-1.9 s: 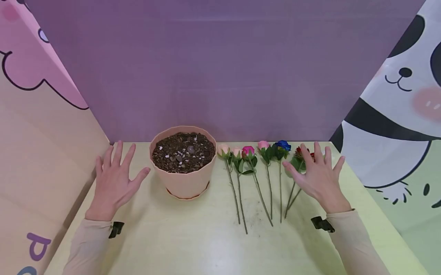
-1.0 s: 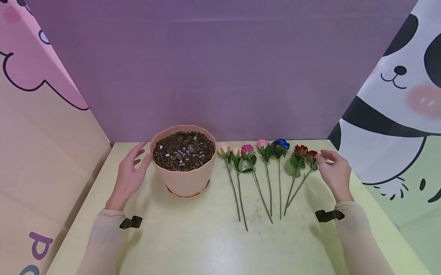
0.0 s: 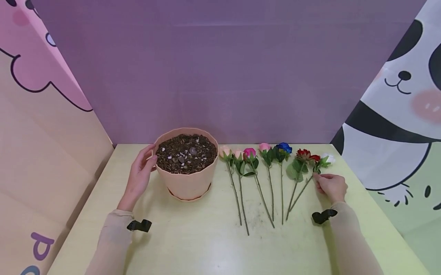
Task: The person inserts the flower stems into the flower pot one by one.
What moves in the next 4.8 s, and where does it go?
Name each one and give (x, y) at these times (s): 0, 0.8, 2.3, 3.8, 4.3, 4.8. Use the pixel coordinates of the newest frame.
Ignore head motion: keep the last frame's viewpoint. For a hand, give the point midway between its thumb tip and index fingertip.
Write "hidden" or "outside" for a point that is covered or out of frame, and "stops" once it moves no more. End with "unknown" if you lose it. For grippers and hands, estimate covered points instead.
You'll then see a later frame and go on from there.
white rose: (315, 173) (318, 173) (333, 150) (317, 150) (307, 144) (298, 138)
right hand: (319, 175) (318, 176) (323, 153) (303, 146) (295, 143) (290, 138)

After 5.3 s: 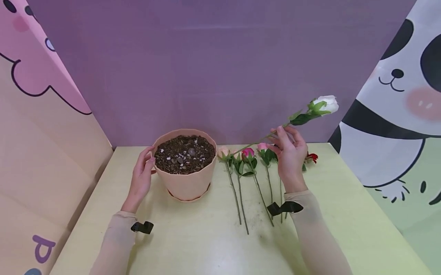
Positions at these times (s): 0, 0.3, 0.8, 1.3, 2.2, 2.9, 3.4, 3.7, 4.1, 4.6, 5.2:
white rose: (287, 125) (284, 118) (261, 114) (236, 113) (199, 100) (177, 108) (174, 110) (175, 111) (179, 109) stops
right hand: (286, 128) (283, 122) (260, 119) (238, 119) (201, 119) (188, 130) (187, 134) (187, 133) (191, 129) (210, 126) (233, 137)

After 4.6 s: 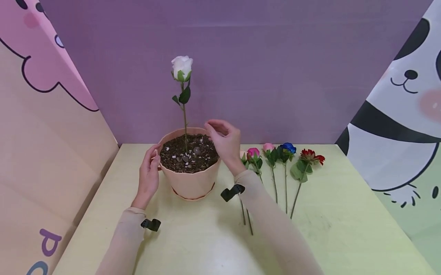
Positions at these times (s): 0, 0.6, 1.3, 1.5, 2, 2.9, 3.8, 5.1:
red gerbera daisy: (303, 175) (303, 175) (303, 175) (303, 175) (303, 175) (303, 176) (302, 175) (295, 169)
right hand: (215, 125) (238, 136) (258, 151) (268, 155) (287, 165) (308, 175) (306, 179) (301, 169)

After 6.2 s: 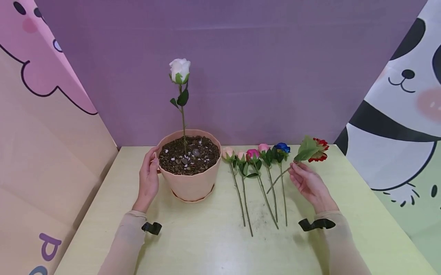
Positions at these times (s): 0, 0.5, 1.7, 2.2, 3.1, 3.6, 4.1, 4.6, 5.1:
red gerbera daisy: (296, 162) (303, 156) (282, 123) (265, 116) (234, 115) (216, 114) (199, 111) (192, 116) (187, 116)
right hand: (298, 162) (299, 155) (280, 128) (261, 123) (233, 118) (217, 120) (205, 125) (201, 134) (198, 136)

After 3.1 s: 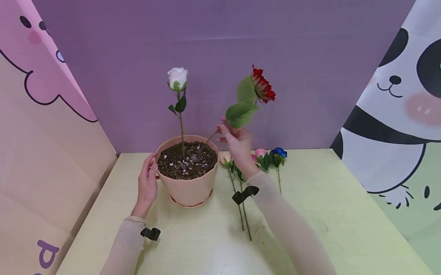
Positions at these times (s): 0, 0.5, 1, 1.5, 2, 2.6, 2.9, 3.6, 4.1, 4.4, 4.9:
red gerbera daisy: (231, 120) (213, 119) (197, 117) (190, 121) (186, 121) (196, 119) (191, 120) (183, 125) stops
right hand: (230, 123) (214, 125) (203, 130) (198, 138) (196, 141) (201, 135) (199, 137) (194, 143) (195, 140) (197, 138) (212, 138)

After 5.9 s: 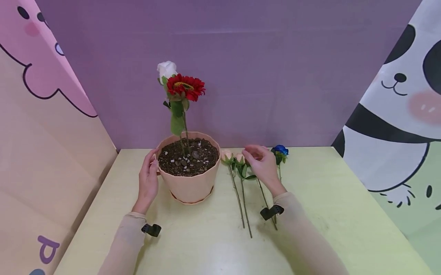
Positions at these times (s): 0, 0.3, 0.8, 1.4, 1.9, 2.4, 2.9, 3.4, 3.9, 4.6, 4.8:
blue rose: (280, 170) (280, 170) (280, 170) (280, 170) (280, 170) (282, 172) (282, 168) (286, 160) (284, 154) (279, 143) (279, 141)
right hand: (250, 150) (262, 155) (281, 162) (288, 173) (287, 177) (285, 178) (287, 177) (288, 169) (285, 166) (276, 162) (274, 162)

